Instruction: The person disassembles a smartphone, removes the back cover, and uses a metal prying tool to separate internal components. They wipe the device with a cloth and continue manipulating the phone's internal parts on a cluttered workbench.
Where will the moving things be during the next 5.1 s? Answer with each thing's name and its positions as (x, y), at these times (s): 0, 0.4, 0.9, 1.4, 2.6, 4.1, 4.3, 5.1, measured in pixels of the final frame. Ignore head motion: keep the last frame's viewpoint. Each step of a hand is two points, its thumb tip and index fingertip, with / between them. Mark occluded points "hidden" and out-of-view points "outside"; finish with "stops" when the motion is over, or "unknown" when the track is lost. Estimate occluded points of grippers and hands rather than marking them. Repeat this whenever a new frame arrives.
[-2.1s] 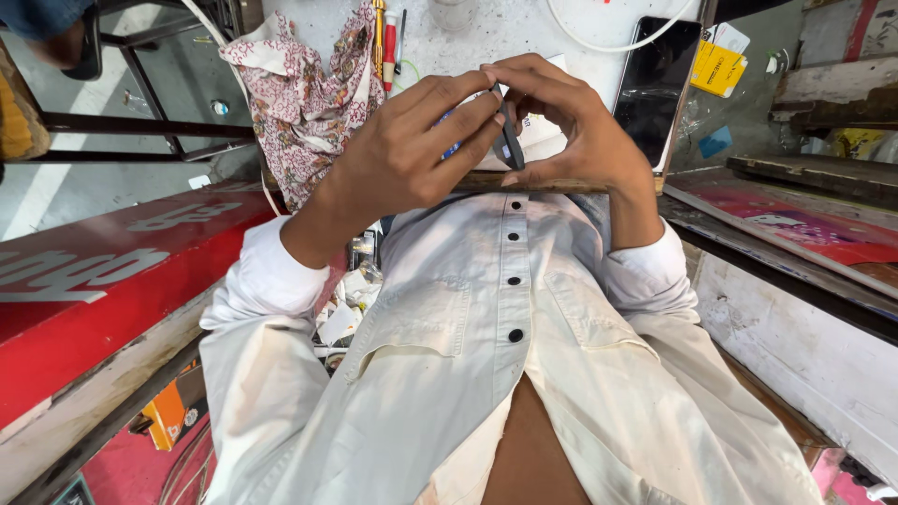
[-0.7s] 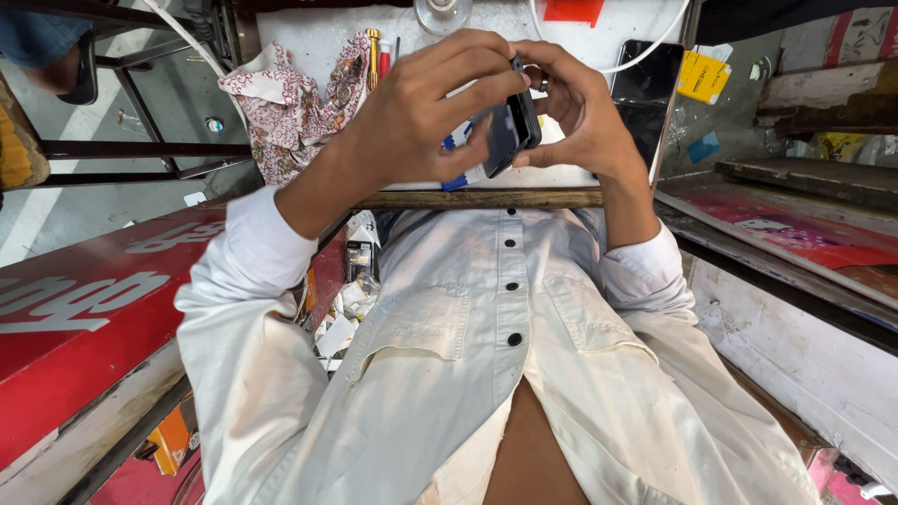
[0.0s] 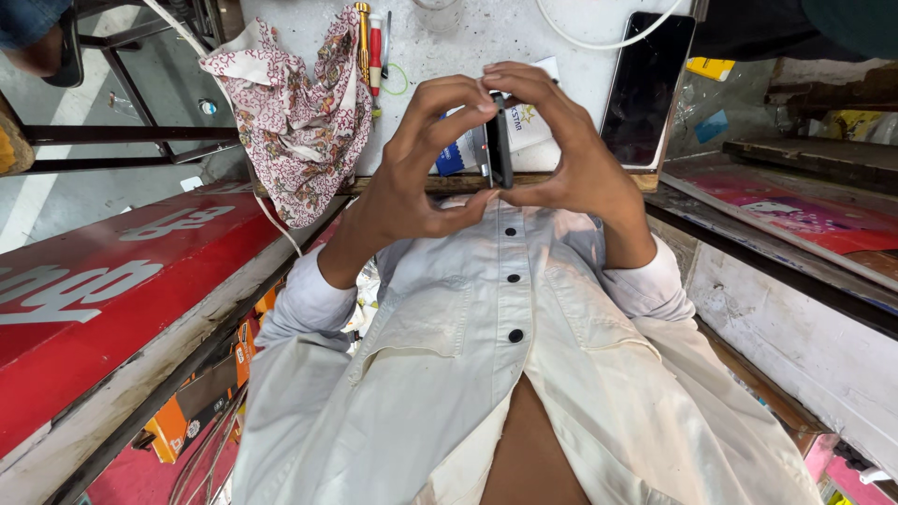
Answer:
black smartphone body frame: (502, 142) (493, 151) (480, 149) (461, 140) (442, 141) (437, 136) (439, 136) (497, 148)
phone display panel with silver back: (485, 146) (465, 156) (452, 149) (446, 132) (431, 130) (425, 122) (424, 123) (474, 139)
left hand: (496, 192)/(493, 113) (475, 201)/(472, 130) (436, 165)/(426, 138) (427, 145)/(420, 133) (407, 144)/(399, 133) (408, 144)/(402, 130) (400, 138)/(394, 131) (379, 59)/(378, 51)
right hand: (497, 193)/(489, 85) (475, 200)/(479, 100) (453, 188)/(473, 98) (425, 175)/(471, 104) (419, 174)/(460, 98) (412, 168)/(454, 91) (416, 163)/(460, 89) (452, 169)/(516, 97)

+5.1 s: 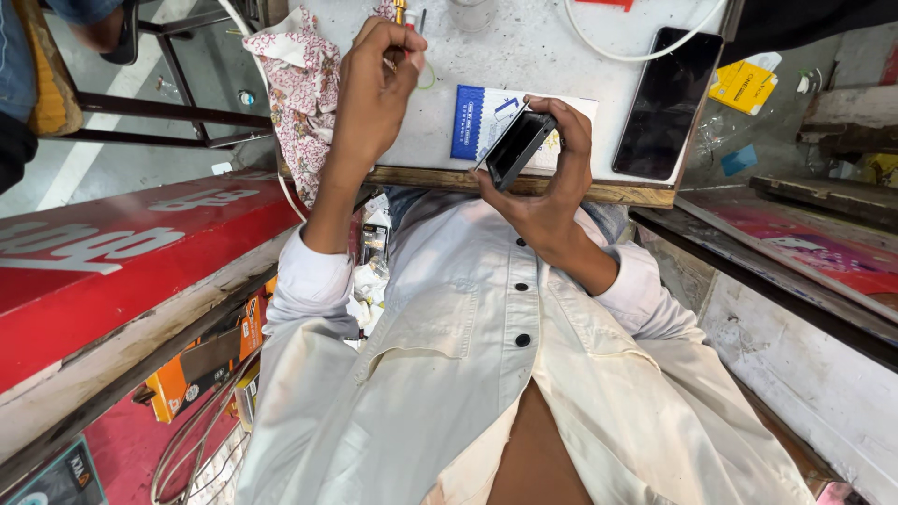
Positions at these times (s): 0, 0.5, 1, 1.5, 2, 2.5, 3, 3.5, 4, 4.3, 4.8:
black smartphone body frame: (526, 151) (543, 165) (546, 163) (546, 165) (546, 164) (546, 165) (549, 166) (572, 163) (574, 133) stops
phone display panel with silver back: (504, 140) (517, 150) (520, 150) (520, 151) (520, 150) (519, 151) (519, 152) (531, 154) (539, 143) (531, 149) (508, 159)
left hand: (417, 56)/(417, 49) (432, 44)/(428, 47) (443, 55)/(436, 39) (438, 59)/(437, 37) (438, 60)/(449, 34) (450, 64)/(451, 53) (492, 189)/(545, 100) (516, 193)/(546, 109) (542, 185)/(534, 97) (542, 186)/(525, 102) (542, 187)/(511, 109)
right hand: (478, 170)/(551, 101) (496, 184)/(571, 121) (499, 185)/(574, 119) (496, 185)/(574, 120) (496, 185)/(574, 119) (497, 185)/(574, 119) (499, 188)/(576, 121) (524, 210)/(596, 114) (551, 186)/(583, 132) (559, 175)/(595, 132) (565, 172)/(606, 128)

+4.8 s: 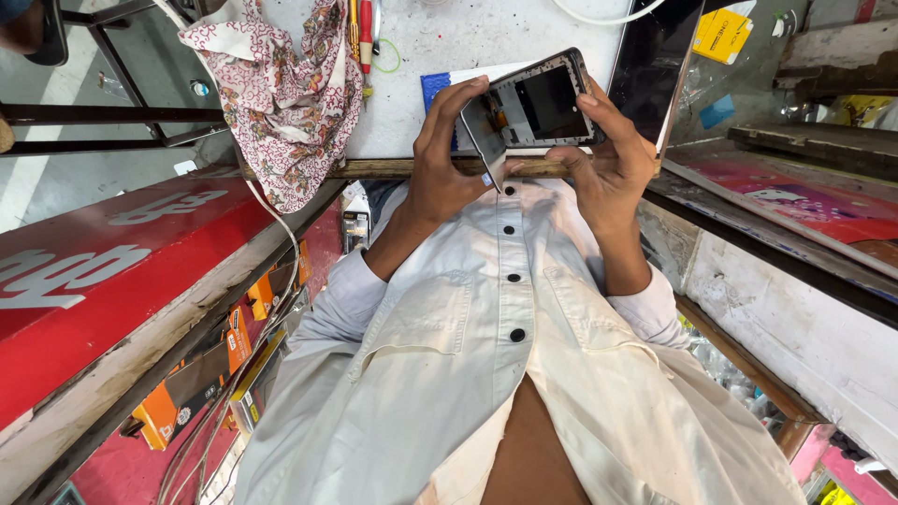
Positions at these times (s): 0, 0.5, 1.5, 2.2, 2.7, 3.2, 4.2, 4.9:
black smartphone body frame: (542, 104) (541, 102) (549, 105) (549, 108) (568, 96) (539, 99) (522, 101) (523, 103)
phone display panel with silver back: (483, 139) (477, 141) (480, 148) (472, 153) (470, 150) (435, 135) (438, 125) (433, 128)
left hand: (520, 165)/(481, 84) (520, 163)/(476, 85) (505, 162)/(478, 90) (506, 169)/(473, 95) (507, 160)/(474, 91) (467, 158)/(448, 75) (455, 159)/(446, 64) (453, 156)/(443, 67)
right hand: (543, 147)/(582, 98) (547, 142)/(599, 88) (505, 136)/(514, 119) (507, 136)/(518, 121) (559, 116)/(567, 87) (634, 100)/(559, 75) (479, 140)/(475, 96) (490, 147)/(491, 87)

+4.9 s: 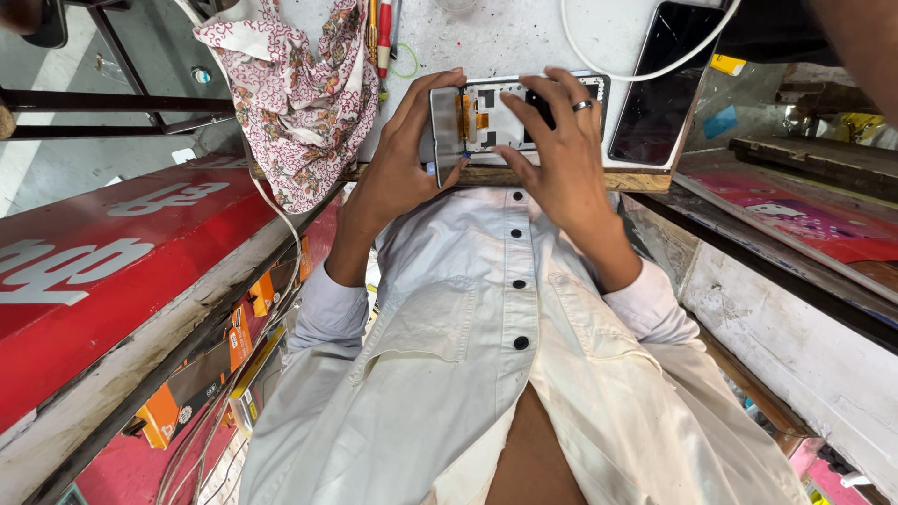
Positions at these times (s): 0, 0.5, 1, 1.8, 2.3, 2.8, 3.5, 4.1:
black smartphone body frame: (536, 112) (533, 112) (531, 114) (599, 126) (607, 127) (608, 130) (598, 130) (601, 132)
phone display panel with silver back: (446, 135) (419, 134) (404, 135) (473, 128) (521, 124) (550, 135) stops
blue and white paper packet: (495, 95) (495, 95) (495, 95) (495, 95) (495, 95) (494, 127) (469, 120) (427, 112)
left hand: (464, 163)/(460, 75) (466, 161)/(425, 64) (447, 150)/(417, 72) (508, 159)/(490, 81) (550, 213)/(528, 69) (456, 162)/(473, 84) (469, 159)/(491, 99) (436, 160)/(471, 108)
right hand: (500, 154)/(505, 95) (510, 163)/(509, 79) (511, 164)/(515, 78) (561, 174)/(583, 78) (520, 171)/(536, 77) (516, 176)/(539, 92) (506, 173)/(529, 92) (502, 175)/(530, 91)

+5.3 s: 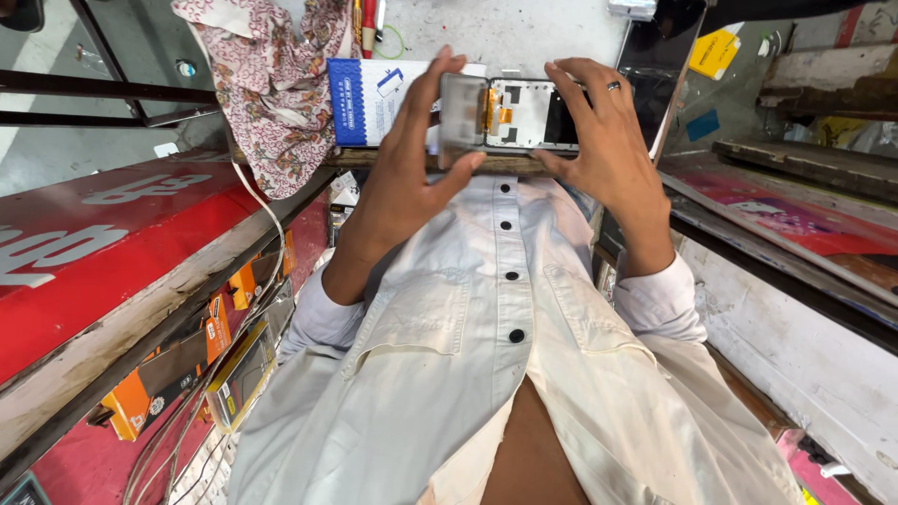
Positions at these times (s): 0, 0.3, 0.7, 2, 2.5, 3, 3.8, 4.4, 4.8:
black smartphone body frame: (547, 115) (548, 112) (530, 108) stops
phone display panel with silver back: (462, 118) (438, 117) (415, 108) (392, 103) (404, 103) (395, 100) (385, 98) (390, 94) (393, 93)
left hand: (481, 161)/(441, 58) (451, 148)/(400, 61) (429, 136)/(374, 57) (341, 106)/(317, 65) (394, 115)/(373, 80) (381, 105)/(369, 82) (361, 103)/(352, 80) (352, 99)/(343, 87) (342, 98)/(323, 89)
right hand: (536, 159)/(546, 64) (541, 155)/(548, 64) (520, 154)/(529, 62) (525, 148)/(535, 67) (521, 151)/(532, 67) (519, 152)/(530, 69) (518, 151)/(532, 67) (501, 128)/(510, 62) (623, 12)/outside

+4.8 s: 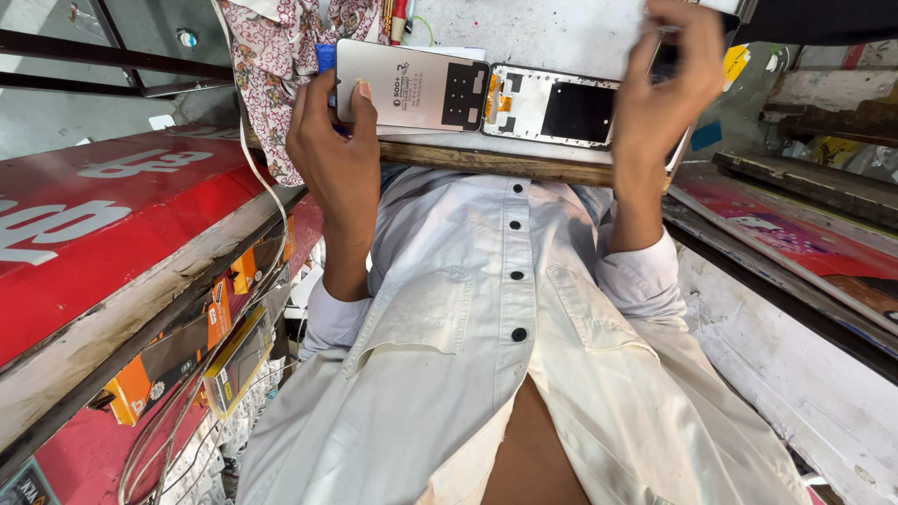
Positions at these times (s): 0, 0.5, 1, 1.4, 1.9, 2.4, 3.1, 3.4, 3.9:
black and yellow glue tube: (664, 16) (666, 15) (672, 21) (596, 108) (586, 145) (584, 142) (570, 98) stops
left hand: (360, 88)/(342, 77) (358, 92)/(329, 72) (428, 112)/(434, 87) (549, 160)/(558, 140) (544, 189)/(559, 174) (553, 157)/(566, 128) (562, 110)/(576, 86) (555, 110)/(575, 86) (553, 112)/(576, 89)
right hand: (648, 23)/(650, 9) outside (664, 16)/(690, 7) (571, 126)/(598, 104) (578, 169)/(585, 142) (556, 165)/(573, 146) (580, 153)/(585, 133) (575, 153)/(582, 130) (572, 154)/(579, 132)

